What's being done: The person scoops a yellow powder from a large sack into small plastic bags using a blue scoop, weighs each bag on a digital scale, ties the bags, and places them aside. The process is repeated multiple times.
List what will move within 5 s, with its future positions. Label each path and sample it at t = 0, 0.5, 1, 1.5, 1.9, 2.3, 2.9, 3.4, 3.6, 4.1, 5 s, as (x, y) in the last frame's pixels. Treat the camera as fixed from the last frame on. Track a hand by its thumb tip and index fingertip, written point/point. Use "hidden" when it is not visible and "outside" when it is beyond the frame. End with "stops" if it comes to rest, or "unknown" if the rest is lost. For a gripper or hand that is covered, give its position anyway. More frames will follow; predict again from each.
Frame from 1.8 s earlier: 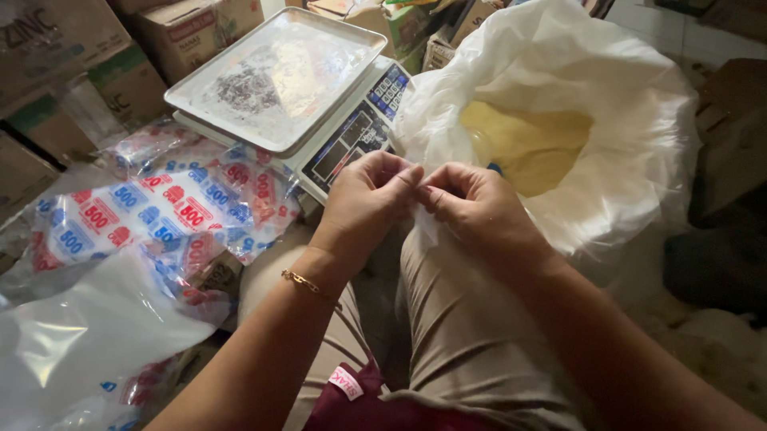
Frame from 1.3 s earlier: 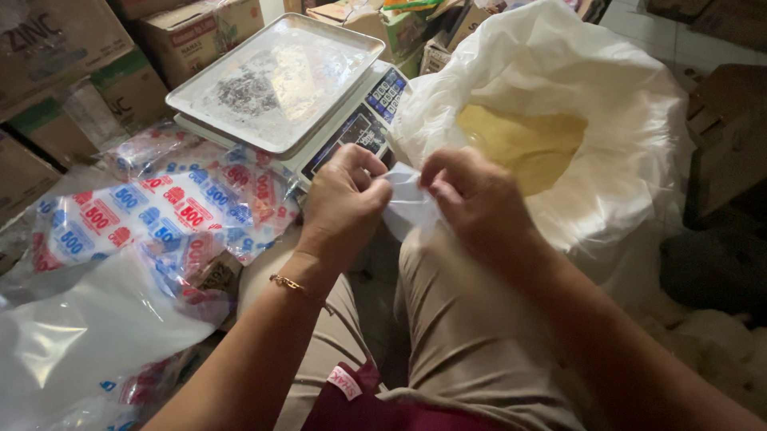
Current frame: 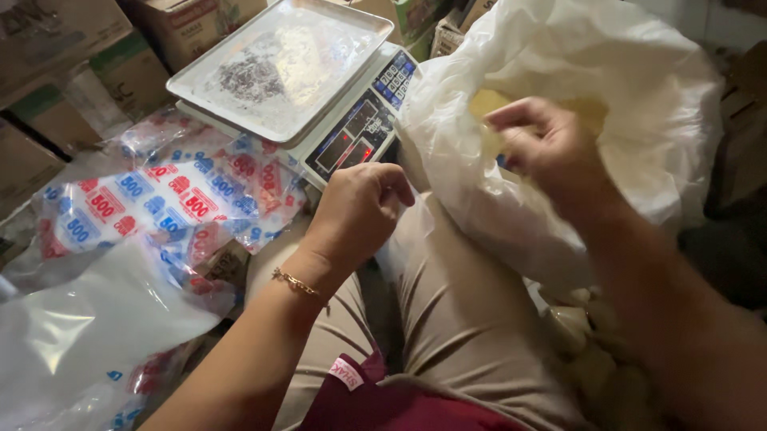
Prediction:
small clear plastic bag: (405, 237) (407, 212) (403, 200) (401, 197) (401, 198) (404, 182) (526, 56) (520, 142) (525, 144) (521, 148) (518, 143)
clear plastic cup: (488, 117) (484, 107) (498, 123) (508, 122) (525, 120) (547, 117) (596, 110) (646, 95) (650, 97) (641, 82) (621, 61)
left hand: (397, 190)/(409, 193) (402, 172)/(410, 170) (394, 162)/(405, 161) (390, 160)/(402, 158) (387, 158)/(403, 157) (385, 143)/(403, 141) (489, 33)/(514, 5) (530, 97)/(537, 95) (535, 107)/(534, 110) (544, 109)/(543, 100) (527, 105)/(528, 91)
right hand: (513, 147)/(497, 127) (467, 150)/(464, 122) (503, 105)/(508, 106) (519, 89)/(522, 90) (455, 109)/(451, 101) (469, 142)/(482, 117) (591, 130)/(580, 129) (691, 116)/(701, 66) (685, 120)/(702, 67) (668, 94)/(694, 44) (651, 76)/(668, 5)

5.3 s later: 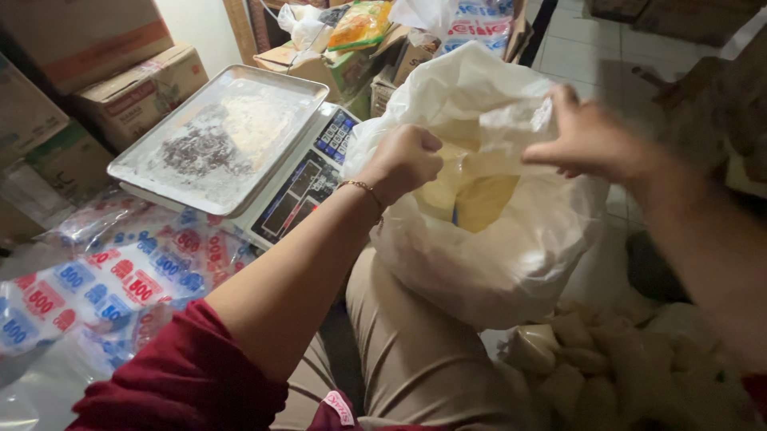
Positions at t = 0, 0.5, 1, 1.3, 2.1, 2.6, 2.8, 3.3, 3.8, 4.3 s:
small clear plastic bag: (441, 182) (442, 189) (474, 129) (490, 115) (483, 107) (381, 122) (303, 123) (192, 142) (187, 153) (189, 157)
left hand: (433, 161)/(433, 158) (470, 150)/(462, 133) (459, 160)/(461, 165) (452, 163)/(455, 159) (465, 192)/(457, 173) (354, 114)/(394, 123) (278, 138)/(303, 132) (163, 121)/(179, 135) (155, 132)/(151, 140) (161, 144)/(148, 135)
right hand: (525, 159)/(548, 99) (455, 178)/(458, 166) (498, 53)/(503, 72) (520, 24)/(527, 51) (510, 8)/(512, 36) (412, 10)/(418, 28) (337, 31)/(358, 57) (245, 95)/(244, 110) (236, 115)/(236, 133) (281, 101)/(289, 116)

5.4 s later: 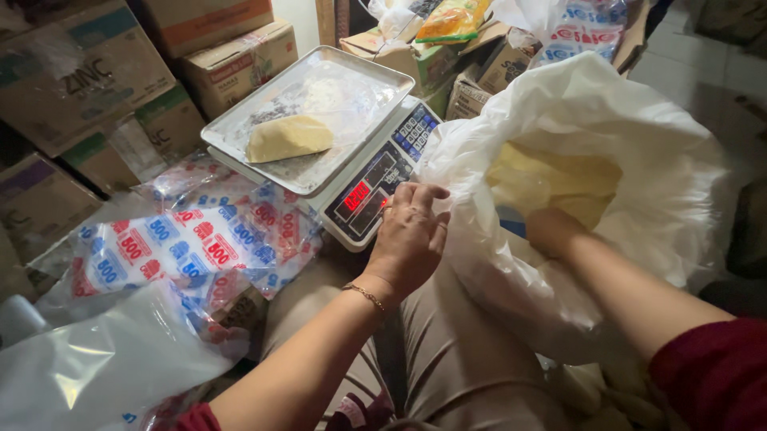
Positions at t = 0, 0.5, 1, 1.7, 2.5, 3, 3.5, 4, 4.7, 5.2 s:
blue plastic scoop: (513, 225) (511, 210) (503, 220) (539, 193) (486, 100) (410, 106) (389, 135) (367, 131) (358, 123) (369, 125)
left hand: (443, 220)/(441, 195) (451, 223)/(450, 193) (456, 225)/(455, 190) (432, 221)/(425, 190) (374, 191)/(364, 161) (287, 158)/(284, 130) (264, 164)/(264, 141) (265, 165)/(264, 143) (335, 225)/(333, 198) (346, 296)/(350, 270)
right hand: (537, 237)/(536, 238) (530, 202)/(533, 210) (521, 224)/(524, 225) (571, 215)/(565, 224) (532, 117)/(516, 128) (426, 124)/(420, 124) (415, 153)/(404, 153) (397, 132)/(388, 141) (379, 116)/(377, 124) (395, 118)/(397, 133)

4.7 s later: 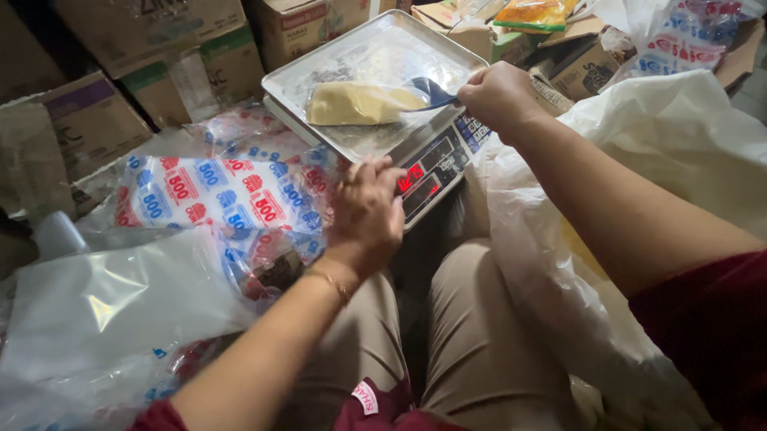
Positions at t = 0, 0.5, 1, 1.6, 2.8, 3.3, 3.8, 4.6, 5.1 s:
blue plastic scoop: (433, 97) (443, 102) (473, 106) (439, 100) (694, 169) (585, 205) (556, 218) (559, 215) (602, 211)
left hand: (399, 203)/(402, 175) (394, 277)/(403, 252) (398, 281)/(406, 258) stops
right hand: (463, 95)/(458, 103) (479, 100)/(477, 117) (512, 112)/(509, 127) (472, 100)/(469, 115) (751, 214)/(724, 212) (619, 229)/(612, 230) (556, 230)/(560, 223) (578, 223)/(571, 233) (642, 241)/(621, 239)

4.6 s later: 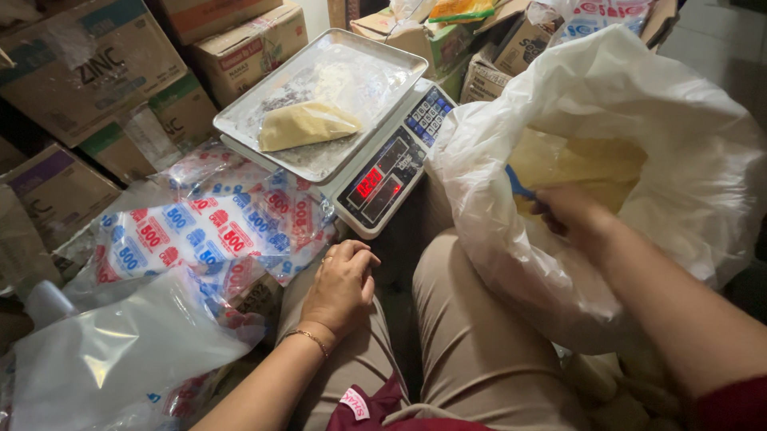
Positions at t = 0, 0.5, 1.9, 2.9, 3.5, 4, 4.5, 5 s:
blue plastic scoop: (519, 188) (556, 176) (454, 61) (375, 106) (360, 97) (407, 93) (524, 97) (591, 147)
right hand: (538, 193)/(534, 203) (597, 196)/(579, 199) (520, 75)/(506, 83) (420, 102)/(411, 111) (393, 97)/(397, 101) (456, 86)/(451, 101) (595, 110)/(577, 121) (655, 165)/(649, 171)

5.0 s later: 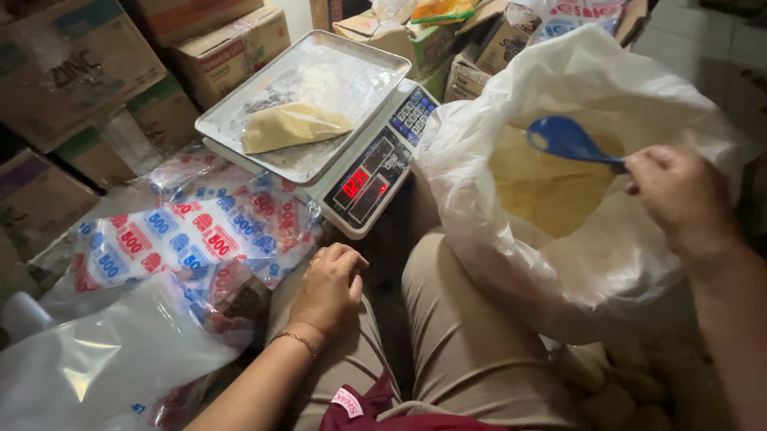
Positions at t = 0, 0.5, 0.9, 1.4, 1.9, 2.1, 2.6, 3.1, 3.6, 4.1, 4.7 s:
blue plastic scoop: (572, 144) (511, 190) (505, 193) (504, 190) (550, 166) (570, 135) (539, 85) (399, 85) (370, 112) (346, 104) (411, 88)
right hand: (632, 160)/(627, 166) (540, 199)/(540, 197) (529, 203)/(525, 204) (531, 198)/(527, 203) (603, 189)/(589, 199) (635, 162)/(620, 161) (616, 107)/(590, 112) (441, 100)/(434, 101) (414, 126)/(403, 128) (385, 107)/(380, 107) (462, 96)/(458, 103)

